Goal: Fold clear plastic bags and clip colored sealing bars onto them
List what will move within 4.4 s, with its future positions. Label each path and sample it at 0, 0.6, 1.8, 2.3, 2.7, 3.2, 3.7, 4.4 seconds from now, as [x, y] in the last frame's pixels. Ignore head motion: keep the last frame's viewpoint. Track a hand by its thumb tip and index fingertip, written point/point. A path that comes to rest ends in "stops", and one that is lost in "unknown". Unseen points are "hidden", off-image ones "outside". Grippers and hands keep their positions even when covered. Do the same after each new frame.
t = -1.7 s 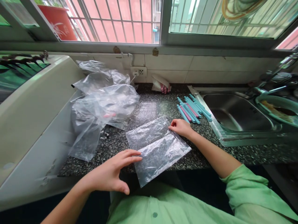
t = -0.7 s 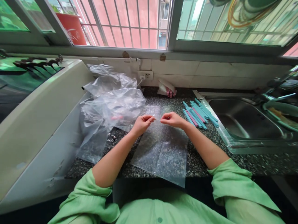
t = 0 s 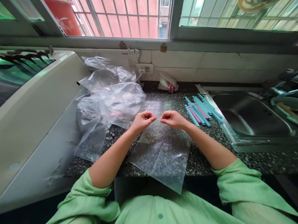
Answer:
clear plastic zip bag: [161, 154] [162, 155] [160, 152] [160, 149] [160, 147] [160, 144] [158, 142] [157, 135]
left hand: [158, 118]/[155, 119] [158, 118]/[155, 120] [160, 120]/[156, 121] [160, 119]/[156, 121] [158, 119]/[155, 120] [157, 117]/[153, 118] [154, 115]/[151, 117] [149, 111]/[145, 112]
right hand: [160, 121]/[162, 122] [161, 121]/[161, 122] [163, 122]/[163, 123] [164, 120]/[165, 122] [167, 120]/[168, 121] [169, 118]/[170, 119] [171, 118]/[172, 119] [177, 111]/[178, 113]

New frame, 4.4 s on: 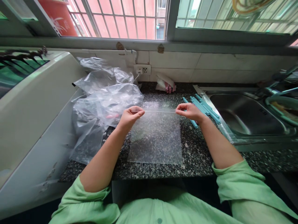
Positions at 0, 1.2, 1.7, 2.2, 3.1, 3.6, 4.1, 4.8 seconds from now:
clear plastic zip bag: [156, 136] [160, 123] [152, 135] [150, 132] [149, 132] [152, 142] [155, 142] [155, 136]
left hand: [146, 112]/[143, 112] [142, 109]/[138, 111] [144, 108]/[144, 113] [138, 105]/[147, 114] [142, 111]/[145, 113] [150, 112]/[150, 118] [150, 114]/[149, 118] [148, 110]/[144, 115]
right hand: [175, 112]/[176, 114] [173, 108]/[175, 110] [148, 123]/[150, 126] [140, 133]/[144, 131] [160, 111]/[162, 113] [164, 114]/[165, 117] [164, 114]/[165, 118] [161, 117]/[163, 120]

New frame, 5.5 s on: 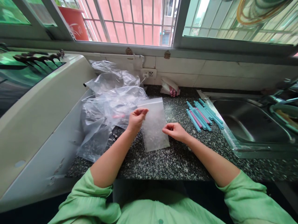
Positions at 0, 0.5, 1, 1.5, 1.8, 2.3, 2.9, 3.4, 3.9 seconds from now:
clear plastic zip bag: [154, 124] [161, 140] [174, 126] [161, 145] [161, 142] [159, 140] [157, 141] [158, 146] [158, 147]
teal sealing bar clip: hidden hidden hidden hidden hidden hidden [179, 118] [168, 125] [169, 126]
left hand: [150, 109]/[148, 111] [163, 120]/[159, 122] [165, 141]/[159, 142] [165, 124]/[162, 128] [163, 123]/[161, 126] [162, 122]/[158, 126] [160, 122]/[158, 125] [163, 124]/[157, 127] [163, 126]/[159, 128]
right hand: [163, 131]/[164, 134] [172, 121]/[171, 121] [190, 108]/[190, 111] [172, 119]/[171, 122] [199, 113]/[200, 114] [199, 117]/[202, 119] [182, 122]/[182, 122] [173, 128]/[172, 128] [173, 126]/[172, 131]

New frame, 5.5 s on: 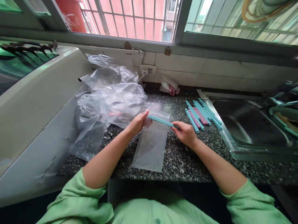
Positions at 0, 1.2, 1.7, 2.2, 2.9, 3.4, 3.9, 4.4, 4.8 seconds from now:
teal sealing bar clip: [163, 121] [164, 121] [164, 121] [163, 121] [166, 118] [169, 119] [179, 119] [181, 118] [181, 118]
left hand: [150, 109]/[149, 122] [152, 111]/[153, 122] [152, 111]/[154, 121] [152, 111]/[153, 122] [153, 112]/[154, 121] [151, 110]/[151, 120] [149, 108]/[149, 118] [146, 107]/[149, 114] [145, 107]/[148, 114]
right hand: [173, 128]/[171, 125] [173, 127]/[171, 125] [173, 127]/[171, 125] [172, 127]/[170, 125] [176, 124]/[175, 122] [180, 121]/[178, 119] [182, 120]/[181, 118] [184, 119]/[184, 118] [185, 118]/[184, 116]

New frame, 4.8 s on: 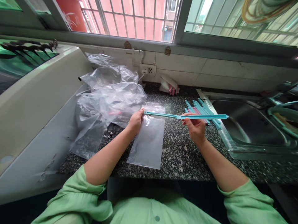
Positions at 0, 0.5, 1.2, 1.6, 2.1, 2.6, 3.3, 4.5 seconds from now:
clear plastic zip bag: [148, 138] [149, 138] [156, 136] [159, 142] [156, 141] [155, 140] [153, 144] [154, 144]
teal sealing bar clip: [181, 117] [180, 118] [184, 116] [181, 120] [177, 122] [174, 121] [164, 118] [159, 120]
left hand: [145, 106]/[148, 113] [149, 108]/[150, 119] [156, 119]/[156, 118] [159, 120]/[160, 122] [159, 118]/[156, 118] [157, 118]/[154, 119] [157, 121]/[155, 121] [157, 116]/[150, 122]
right hand: [184, 118]/[183, 116] [179, 120]/[180, 118] [182, 117]/[182, 116] [177, 122]/[177, 121] [175, 123]/[175, 122] [176, 124]/[175, 120] [172, 126]/[170, 122] [170, 128]/[166, 125]

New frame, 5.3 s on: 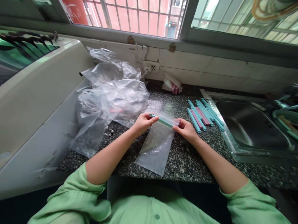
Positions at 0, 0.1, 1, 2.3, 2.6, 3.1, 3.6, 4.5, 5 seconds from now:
clear plastic zip bag: [157, 143] [158, 142] [165, 129] [159, 131] [157, 124] [157, 131] [157, 135] [164, 95] [171, 83]
teal sealing bar clip: [163, 122] [163, 121] [172, 112] [160, 112] [154, 105] [160, 112] [162, 116] [179, 89] [184, 86]
left hand: [160, 119]/[156, 121] [160, 118]/[155, 121] [164, 125]/[157, 131] [159, 115]/[160, 119] [153, 109]/[155, 113] [158, 114]/[158, 119] [161, 119]/[159, 122] [153, 98]/[154, 99] [161, 89]/[158, 81]
right hand: [172, 127]/[172, 123] [171, 128]/[171, 125] [181, 120]/[181, 120] [171, 127]/[171, 127] [168, 133]/[169, 136] [175, 122]/[176, 117] [174, 122]/[172, 120] [181, 99]/[181, 98] [183, 91]/[184, 93]

